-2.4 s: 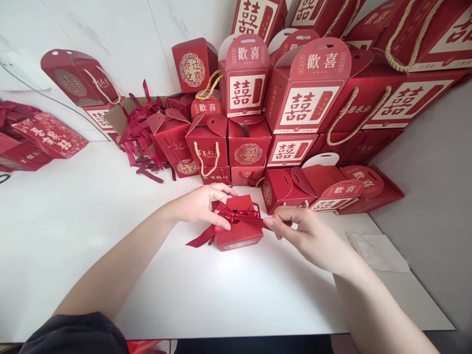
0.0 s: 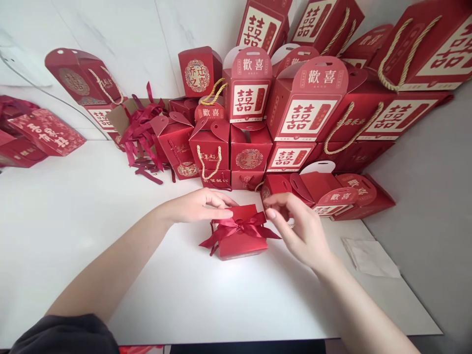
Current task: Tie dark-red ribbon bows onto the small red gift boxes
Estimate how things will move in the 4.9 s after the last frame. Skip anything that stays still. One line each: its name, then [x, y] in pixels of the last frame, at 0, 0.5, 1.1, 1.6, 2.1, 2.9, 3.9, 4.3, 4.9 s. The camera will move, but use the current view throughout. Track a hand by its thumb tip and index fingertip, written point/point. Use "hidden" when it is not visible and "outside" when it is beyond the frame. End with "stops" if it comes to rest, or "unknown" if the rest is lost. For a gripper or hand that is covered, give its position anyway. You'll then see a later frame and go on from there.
small red gift box with dark-red handles: [242, 234] [238, 220] [235, 235] [235, 237] [237, 233] stops
left hand: [236, 220]/[220, 227] [240, 222]/[221, 225] [240, 226]/[218, 221] [238, 230]/[231, 228] [230, 228]/[214, 217] [240, 227]/[237, 226] [221, 229]/[221, 214] [227, 235]/[215, 234] [230, 244]/[204, 223]
right hand: [265, 218]/[261, 216] [223, 266]/[207, 256] [253, 249]/[248, 241] [257, 238]/[264, 244] [268, 298]/[277, 303] [260, 233]/[269, 242] [269, 213]/[265, 218] [258, 222]/[264, 238] [252, 227]/[263, 242]

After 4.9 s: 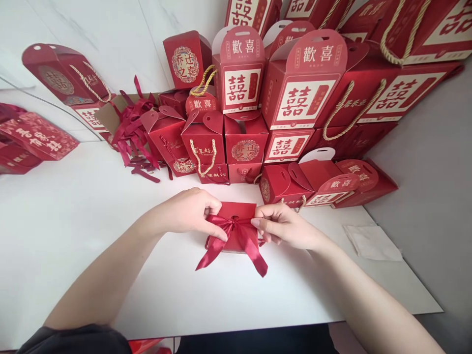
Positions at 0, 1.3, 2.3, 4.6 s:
dark-red satin ribbon: [235, 223] [239, 221] [229, 213] hidden
left hand: [228, 240]/[202, 220] [231, 230]/[223, 216] [220, 206]/[199, 209] unknown
right hand: [250, 221]/[262, 235] [253, 213]/[266, 228] [246, 255]/[252, 263] [265, 198]/[268, 213]

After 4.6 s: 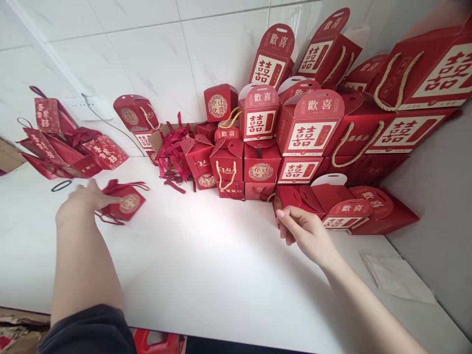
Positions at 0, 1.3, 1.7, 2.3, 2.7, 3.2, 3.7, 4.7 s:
small red gift box with gold rope handles: [296, 200] [296, 200] [296, 200] [296, 200] [296, 200] [296, 200] [296, 200] [279, 211]
dark-red satin ribbon: hidden hidden [158, 146] [244, 212] [246, 220] [251, 217] [291, 205] [326, 226]
right hand: [278, 212]/[280, 227] [292, 223]/[294, 227] [280, 220]/[284, 224] [285, 183]/[266, 174] [274, 183]/[263, 182] [268, 194]/[253, 193] [326, 136]/[317, 143] [350, 158]/[358, 177]

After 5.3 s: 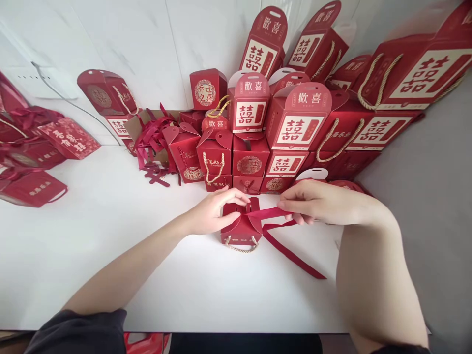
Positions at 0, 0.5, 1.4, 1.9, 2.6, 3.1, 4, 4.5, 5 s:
dark-red satin ribbon: [271, 226] [273, 224] [271, 220] [260, 211] [254, 216] [262, 235] [216, 201] [217, 203] [241, 204]
left hand: [239, 215]/[250, 204] [244, 215]/[253, 202] [245, 210]/[252, 201] [231, 187]/[231, 179] [220, 206]/[227, 187] [226, 198]/[223, 205] [131, 145]/[135, 164] [80, 153]/[92, 166] [164, 141]/[162, 103]
right hand: [278, 209]/[295, 221] [283, 203]/[301, 215] [270, 198]/[284, 212] [252, 197]/[245, 203] [235, 198]/[237, 209] [228, 197]/[224, 207] [259, 226]/[262, 225] [288, 181]/[280, 182] [347, 126]/[363, 101]

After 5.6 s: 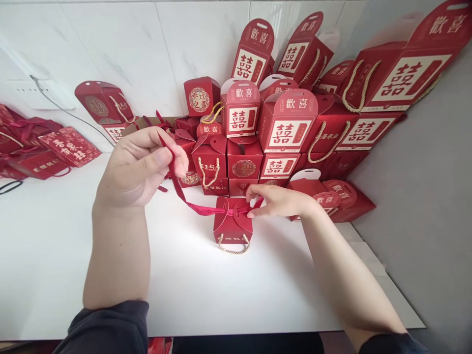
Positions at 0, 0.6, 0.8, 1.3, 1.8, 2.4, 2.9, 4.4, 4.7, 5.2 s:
small red gift box with gold rope handles: [233, 221] [233, 224] [229, 225] [225, 220] [224, 219] [224, 219] [224, 219] [233, 229] [236, 230] [237, 230]
dark-red satin ribbon: [220, 210] [222, 204] [220, 205] [216, 205] [215, 206] [225, 210] [229, 200] [241, 172] [244, 169] [239, 186]
left hand: [169, 153]/[173, 154] [152, 144]/[157, 149] [152, 145]/[157, 151] [146, 151]/[157, 152] [130, 140]/[141, 142] [219, 164]/[213, 166] [250, 177]/[240, 177] [229, 228]/[237, 218] [237, 225]/[241, 221] [240, 225]/[243, 222]
right hand: [250, 215]/[249, 205] [246, 210]/[263, 225] [243, 217]/[262, 229] [246, 211]/[259, 226] [263, 199]/[260, 197] [276, 158]/[285, 144] [247, 179]/[249, 164] [247, 119]/[261, 86] [248, 122]/[264, 83] [252, 201]/[253, 205]

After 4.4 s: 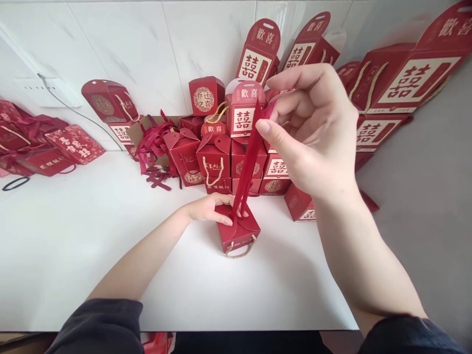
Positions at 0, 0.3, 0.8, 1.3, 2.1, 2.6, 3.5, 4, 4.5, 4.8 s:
small red gift box with gold rope handles: [237, 227] [240, 228] [241, 229] [242, 229] [246, 223] [240, 232] [246, 234] [242, 231] [245, 230] [248, 230]
dark-red satin ribbon: [247, 172] [250, 169] [243, 185] [252, 198] [247, 214] [236, 220] [248, 230] [235, 232] [241, 234] [244, 235]
left hand: [233, 226]/[240, 217] [241, 223]/[245, 220] [244, 224]/[246, 221] [245, 223]/[246, 222] [246, 221]/[242, 227] [243, 222]/[245, 226] [244, 228]/[247, 231] [239, 217]/[242, 220] [244, 217]/[244, 220] [246, 216]/[248, 219]
right hand: [258, 122]/[272, 88] [259, 125]/[275, 86] [257, 200]/[257, 205] [254, 204]/[255, 210] [210, 236]/[212, 243] [245, 210]/[247, 217] [255, 217]/[250, 213] [250, 219]/[245, 218] [252, 219]/[249, 219] [257, 219]/[253, 215]

